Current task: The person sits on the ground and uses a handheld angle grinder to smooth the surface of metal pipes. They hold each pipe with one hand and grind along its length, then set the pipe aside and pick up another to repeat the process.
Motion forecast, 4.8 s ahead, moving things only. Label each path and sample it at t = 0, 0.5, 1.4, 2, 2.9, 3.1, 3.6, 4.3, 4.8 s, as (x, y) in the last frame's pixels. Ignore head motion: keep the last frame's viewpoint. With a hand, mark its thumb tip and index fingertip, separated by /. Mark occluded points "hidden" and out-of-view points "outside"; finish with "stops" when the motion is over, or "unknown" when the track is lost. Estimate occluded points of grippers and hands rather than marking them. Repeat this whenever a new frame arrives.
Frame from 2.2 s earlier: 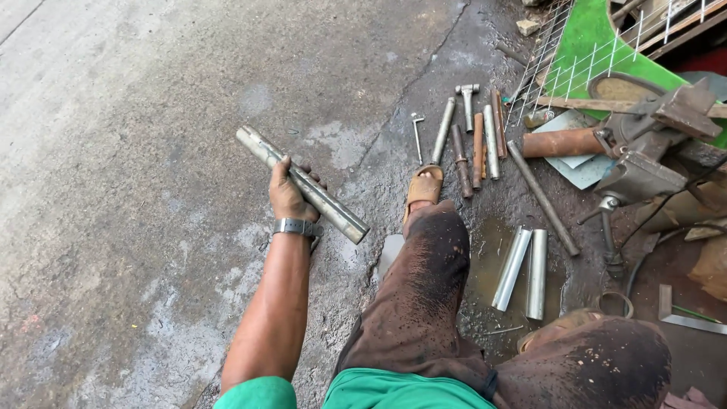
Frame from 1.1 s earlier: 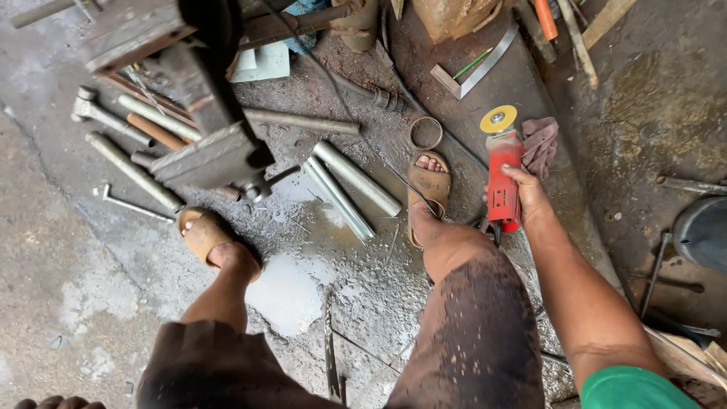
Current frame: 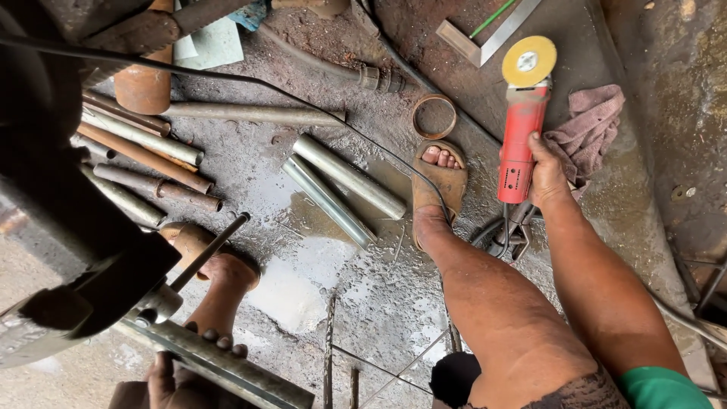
slit galvanized steel pipe: (210, 361) (263, 353) (278, 358) (210, 407) outside outside outside (20, 401) outside
red angle grinder: (521, 123) (510, 127) (499, 135) stops
pink cloth rag: (587, 133) (587, 133) (587, 133) (624, 176) (141, 400) outside (5, 392) (44, 375) (29, 369)
rusty brown pipe: (145, 157) (145, 157) (145, 157) (145, 157) (145, 157) (145, 157) (145, 157) (151, 160) (39, 218)
left hand: (159, 354)/(193, 328) (229, 334)/(247, 324) (249, 334)/(270, 320) (157, 394)/(189, 371) outside outside outside outside/(30, 382) outside/(6, 359)
right hand: (534, 132)/(507, 142) (516, 138)/(508, 139) (569, 148)/(619, 152) (610, 179)/(613, 178) outside/(157, 394) (235, 274)/(233, 257) (277, 201)/(271, 195) (230, 177)/(233, 169) (111, 210)/(136, 211)

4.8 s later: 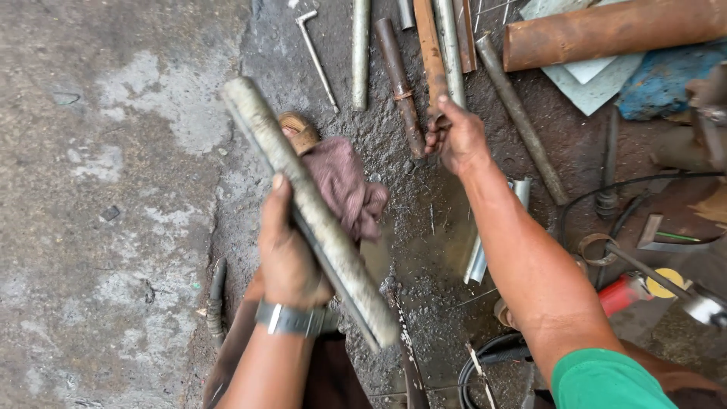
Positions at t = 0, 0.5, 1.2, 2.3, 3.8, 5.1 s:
slit galvanized steel pipe: (309, 211) (325, 209) (376, 227) (401, 230) (371, 177) (382, 271)
pink cloth rag: (344, 187) (359, 182) (409, 202) (438, 216) (422, 160) (434, 220)
rusty brown pipe: (431, 57) outside outside outside outside outside
left hand: (287, 175)/(348, 161) (280, 191)/(318, 169) (335, 196)/(356, 201) (365, 201)/(391, 199) (337, 150)/(359, 154) (398, 312)/(405, 187)
right hand: (438, 102)/(432, 116) outside outside outside/(478, 403) outside (557, 359)/(517, 337)

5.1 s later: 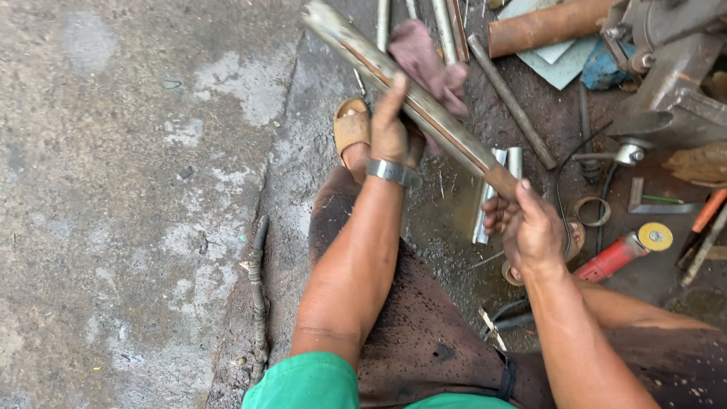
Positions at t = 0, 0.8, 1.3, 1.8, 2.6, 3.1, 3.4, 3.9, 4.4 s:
slit galvanized steel pipe: (398, 89) (490, 125) (547, 181) (541, 182) (346, 57) (479, 109) (478, 104) (477, 106) (424, 134)
pink cloth rag: (429, 66) (518, 112) (546, 137) (563, 139) (382, 44) (523, 110) (520, 109) (521, 108) (441, 126)
rusty brown pipe: (491, 170) (496, 158) (572, 181) (541, 194) (550, 237) (548, 238) (545, 233) (561, 211) (566, 186)
left hand: (407, 86)/(411, 44) (511, 158)/(502, 135) (537, 224)/(547, 174) (534, 217)/(544, 174) (375, 33)/(382, 42) (505, 149)/(508, 102) (503, 139)/(502, 115) (504, 137)/(502, 114) (434, 108)/(432, 111)
right hand: (525, 183)/(498, 184) (527, 208)/(484, 210) (515, 209)/(487, 218) (529, 217)/(494, 221) (557, 312)/(551, 289) (557, 310)/(535, 296) (547, 301)/(536, 288) (565, 275)/(593, 255) (556, 257)/(567, 240)

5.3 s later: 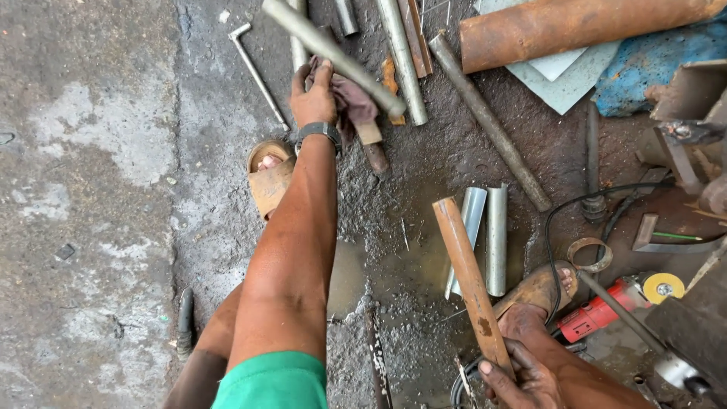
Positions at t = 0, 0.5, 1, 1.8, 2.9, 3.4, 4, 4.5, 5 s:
slit galvanized steel pipe: (334, 57) (448, 5) stops
red angle grinder: (613, 306) (613, 306) (613, 306) (613, 306) (613, 306) (613, 306) (574, 288) (627, 309) outside
pink cloth rag: (350, 100) (349, 132) stops
rusty brown pipe: (471, 290) outside outside hidden outside outside outside outside outside
left hand: (327, 67)/(308, 69) outside/(567, 396) unknown
right hand: (481, 365)/(483, 349) outside outside outside outside outside (539, 296)/(555, 304) (601, 321)/(597, 315) outside

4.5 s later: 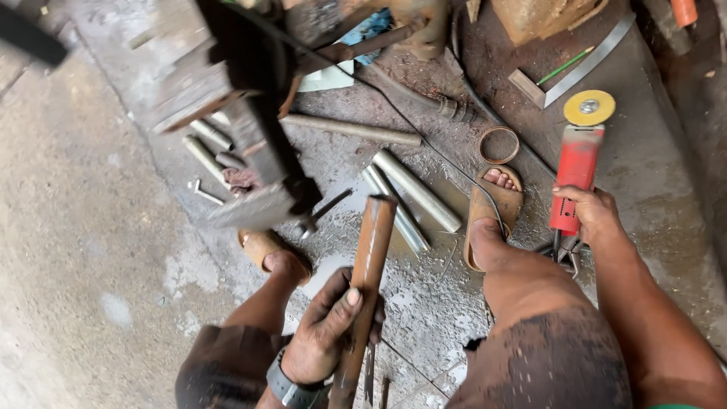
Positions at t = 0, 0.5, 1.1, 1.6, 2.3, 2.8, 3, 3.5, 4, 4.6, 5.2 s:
red angle grinder: (577, 165) outside (568, 243) (537, 279) (533, 234) (390, 261) (401, 248) (418, 209) (384, 215) (405, 195) (378, 213)
rusty brown pipe: (362, 298) outside (331, 387) (394, 348) (296, 350) (295, 310) (304, 294) (330, 243) (333, 248) stops
left hand: (358, 298)/(371, 295) outside (376, 396)/(359, 348) (469, 367)/(422, 322) (305, 344)/(284, 308) (309, 319)/(279, 279) (310, 298)/(295, 258) (320, 227)/(327, 213) (327, 234)/(327, 219) (317, 229)/(332, 219) (310, 233)/(331, 225)
right hand: (554, 193)/(563, 188) outside (572, 275)/(512, 193) (602, 272)/(489, 225) (469, 246)/(527, 193) (386, 316)/(425, 229) (392, 304)/(428, 218) (402, 250)/(442, 174) (389, 267)/(420, 191) (390, 236)/(427, 164) (375, 261)/(405, 181)

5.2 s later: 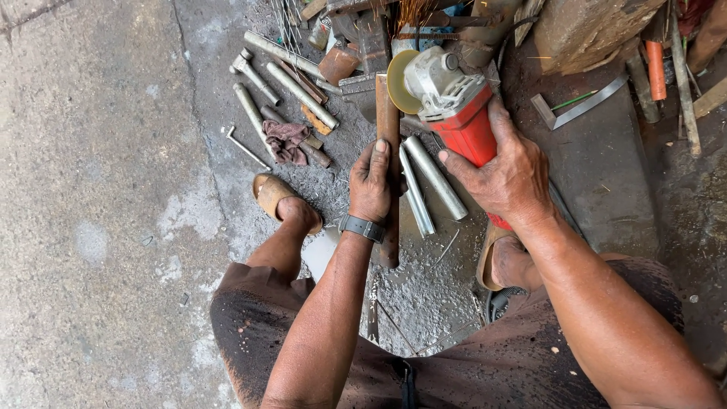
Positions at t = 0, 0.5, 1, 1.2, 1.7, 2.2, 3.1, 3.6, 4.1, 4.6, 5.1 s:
red angle grinder: (461, 119) (486, 113) (441, 119) (447, 118) (478, 118) (468, 121) (489, 114) (454, 119) (489, 114) (454, 122) (486, 113)
left hand: (381, 145)/(395, 147) (380, 144)/(380, 141) (377, 141)/(376, 137) (374, 142)/(379, 139) (388, 144)/(390, 139) (397, 141)/(389, 130) (381, 139)/(387, 146) (382, 139)/(387, 145) (375, 139)/(385, 147) (382, 138)/(383, 153) (374, 135)/(386, 147)
right hand: (450, 156)/(491, 96) (466, 144)/(513, 87) (436, 161)/(474, 98) (440, 157)/(479, 93) (467, 157)/(509, 96) (458, 161)/(502, 97) (464, 151)/(517, 91) (443, 162)/(485, 91) (464, 150)/(515, 90) (442, 163)/(484, 93) (463, 152)/(514, 91)

